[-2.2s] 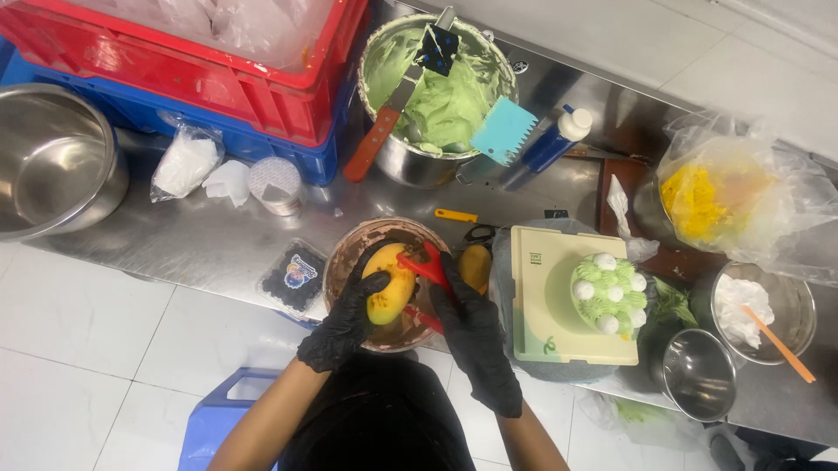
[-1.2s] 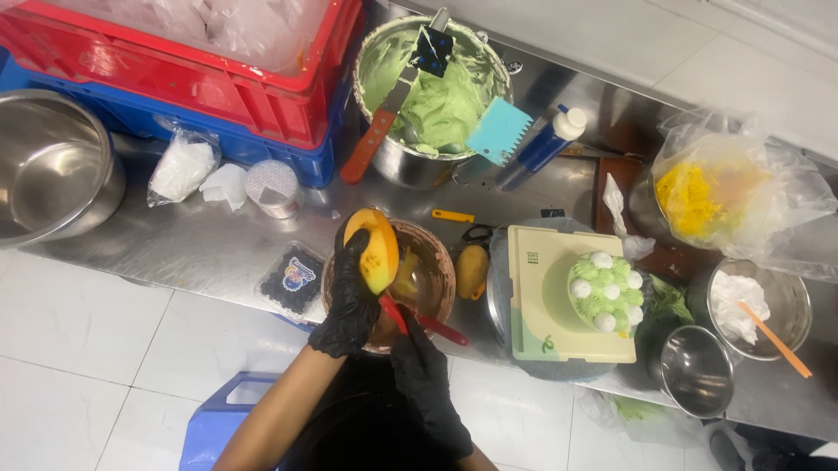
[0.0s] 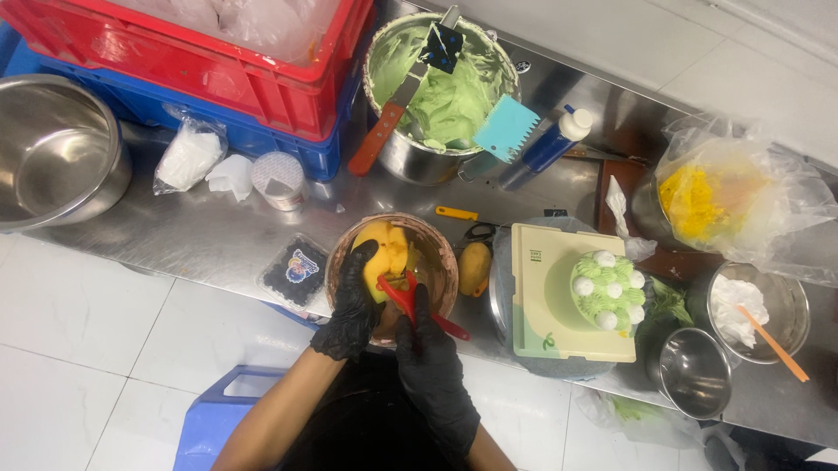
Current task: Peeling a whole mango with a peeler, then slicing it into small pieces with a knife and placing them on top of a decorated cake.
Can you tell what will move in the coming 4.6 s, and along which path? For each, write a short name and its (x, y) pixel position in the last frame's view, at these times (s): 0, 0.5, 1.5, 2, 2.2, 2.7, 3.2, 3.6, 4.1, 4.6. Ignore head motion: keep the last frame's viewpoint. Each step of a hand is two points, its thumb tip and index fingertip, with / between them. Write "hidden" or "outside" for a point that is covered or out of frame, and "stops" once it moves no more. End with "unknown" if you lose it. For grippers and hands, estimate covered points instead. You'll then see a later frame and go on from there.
large mango: (381, 256) (380, 258) (376, 289) (378, 281) (376, 266) (374, 261) (373, 273) (369, 261) (381, 267) (367, 258)
red peeler: (403, 297) (429, 311) (425, 261) (411, 277) (401, 293) (399, 317) (419, 291) (394, 302) (415, 284) (391, 313)
left hand: (369, 247)/(385, 233) (362, 240)/(381, 227) (371, 273)/(389, 265) (381, 274)/(388, 249) (371, 255)/(382, 237) (352, 240)/(370, 227) (355, 251)/(379, 237) (351, 243)/(372, 230) (366, 250)/(384, 235) (345, 243)/(365, 224)
right hand: (402, 330)/(422, 287) (437, 337)/(431, 308) (422, 277)/(422, 258) (412, 301)/(426, 267) (397, 317)/(416, 277) (400, 339)/(415, 305) (419, 312)/(431, 281) (396, 327)/(412, 285) (418, 308)/(427, 268) (398, 335)/(404, 307)

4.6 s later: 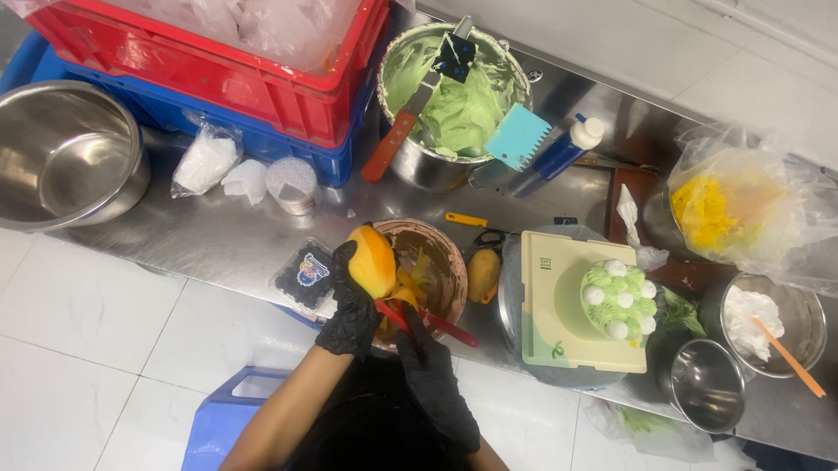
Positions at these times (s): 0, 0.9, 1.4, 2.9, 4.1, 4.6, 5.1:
large mango: (372, 262) (372, 271) (383, 284) (386, 280) (386, 253) (382, 264) (386, 284)
red peeler: (395, 317) (439, 303) (422, 277) (415, 279) (407, 304) (432, 317) (449, 275)
left hand: (350, 246)/(370, 228) (359, 252)/(380, 250) (391, 294)/(397, 256) (404, 296)/(400, 251) (369, 243)/(377, 230) (361, 246)/(393, 237) (371, 274)/(401, 260)
right hand: (402, 339)/(408, 311) (449, 313)/(436, 325) (431, 307)/(430, 279) (421, 307)/(431, 268) (408, 334)/(424, 292) (440, 344)/(437, 315) (441, 296)/(437, 282)

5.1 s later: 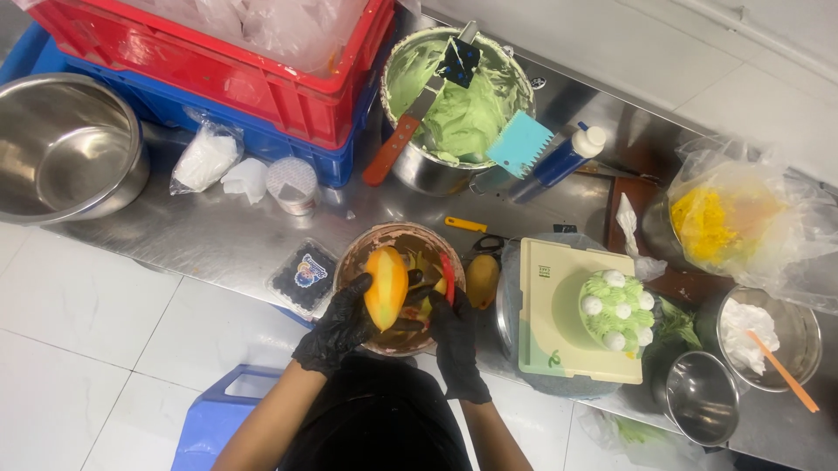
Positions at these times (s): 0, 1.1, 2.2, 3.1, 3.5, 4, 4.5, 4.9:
large mango: (385, 287) (378, 267) (381, 282) (397, 293) (355, 299) (346, 328) (337, 309) (388, 311)
red peeler: (448, 279) (412, 294) (448, 319) (479, 347) (461, 325) stops
yellow-handled knife: (484, 229) (484, 229) (484, 229) (484, 229) (484, 229) (471, 229) (486, 232) (438, 328)
left hand: (370, 276)/(401, 262) (383, 264)/(380, 233) (371, 258)/(388, 249) (380, 278)/(401, 265) (374, 329)/(354, 261) (338, 320)/(350, 282) (360, 327)/(355, 284) (402, 338)/(407, 296)
right hand: (439, 299)/(436, 286) (412, 320)/(431, 278) (456, 321)/(442, 326) (468, 362)/(466, 354) (485, 372)/(486, 358) (456, 218)/(461, 219) (483, 235)/(509, 222) (441, 353)/(438, 320)

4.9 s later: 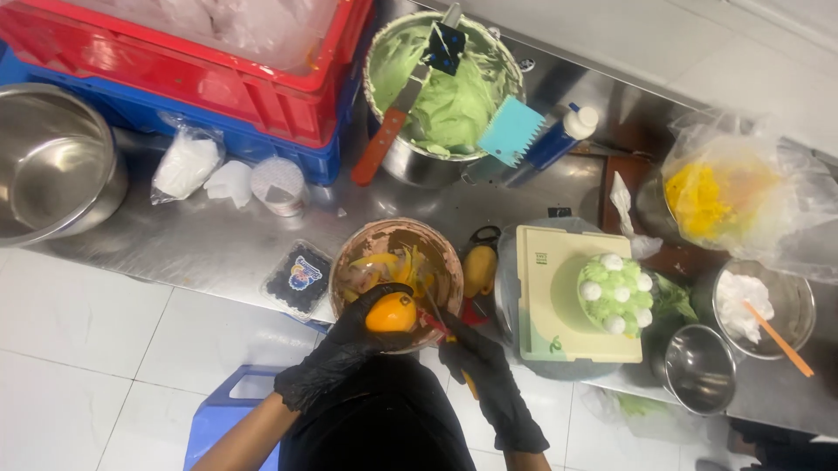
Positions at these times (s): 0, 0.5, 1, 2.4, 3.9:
large mango: (392, 314) (397, 330) (395, 347) (369, 339) (377, 337)
yellow-handled knife: (445, 331) (424, 351) (419, 340) (435, 312) (408, 331)
left hand: (409, 341)/(410, 296) (422, 358)/(419, 308) (416, 366)/(414, 320) (376, 360)/(396, 311) (388, 361)/(401, 309)
right hand: (448, 351)/(443, 317) (429, 372)/(433, 318) (430, 368)/(426, 323) (446, 323)/(434, 334) (420, 358)/(409, 311)

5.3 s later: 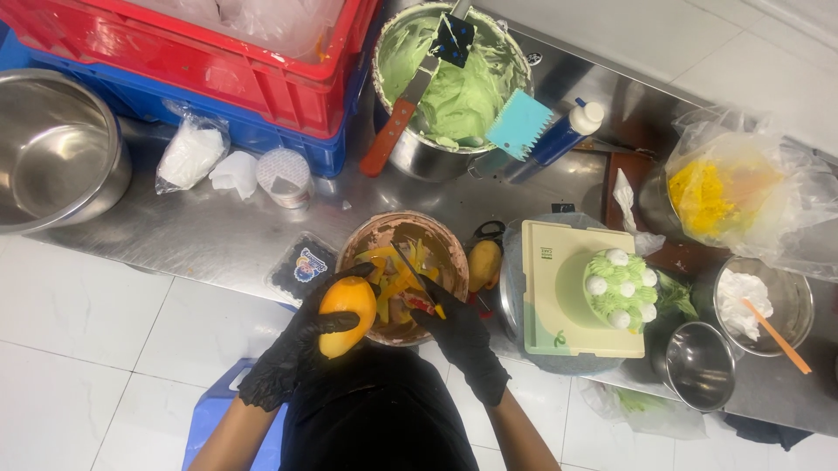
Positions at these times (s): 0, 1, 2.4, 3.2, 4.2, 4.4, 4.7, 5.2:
large mango: (347, 315) (335, 315) (488, 468) (591, 426) (627, 379) (650, 388) (659, 394) (654, 406)
yellow-handled knife: (422, 284) (433, 280) outside outside outside outside (809, 469) outside
small steel bowl: (699, 365) (699, 365) (699, 365) (699, 365) outside outside (762, 466) outside
left hand: (358, 321)/(367, 270) (349, 326)/(356, 272) (499, 432)/(512, 459) (604, 406)/(612, 418) (631, 353)/(638, 363) (652, 363)/(662, 374) (661, 369)/(669, 379) (654, 379)/(660, 386)
right hand: (415, 313)/(423, 280) (423, 313)/(415, 289) outside/(542, 464) (695, 470)/(686, 459) outside outside outside outside

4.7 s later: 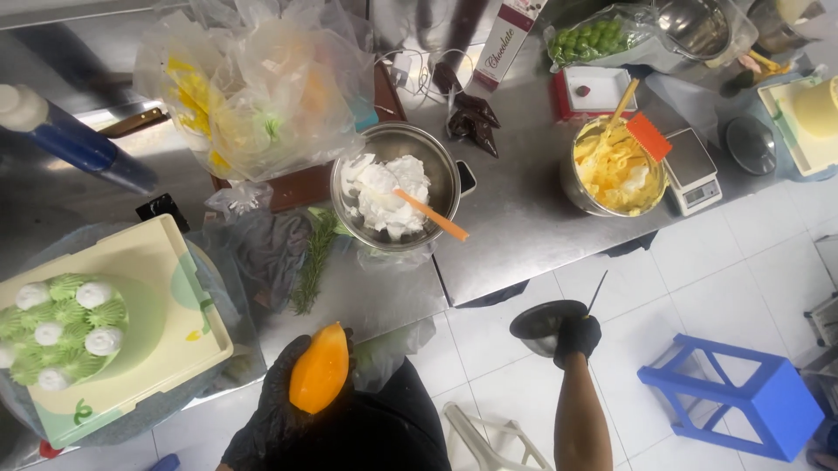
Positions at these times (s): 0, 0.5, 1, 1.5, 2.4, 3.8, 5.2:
large mango: (319, 368) (312, 389) (300, 401) (289, 412) (267, 432) (305, 388) (333, 329)
yellow-handled knife: (593, 300) (602, 334) (394, 298) (405, 313) (372, 303) hidden (345, 385)
small steel bowl: (549, 327) (535, 359) (331, 317) (323, 327) stops
grey cloth: (266, 254) (266, 254) (266, 254) (266, 254) (260, 234) (344, 304) (266, 248)
left hand: (305, 340)/(341, 336) (292, 361)/(331, 351) (279, 377)/(315, 367) (261, 392)/(296, 378) (239, 409)/(271, 393) (284, 372)/(310, 361) (309, 303)/(325, 293)
right hand: (571, 322)/(573, 323) (574, 362)/(567, 349) (380, 315)/(388, 314) (428, 325)/(428, 302) (296, 214)/(284, 211) (348, 298)/(332, 284) (389, 400)/(386, 371)

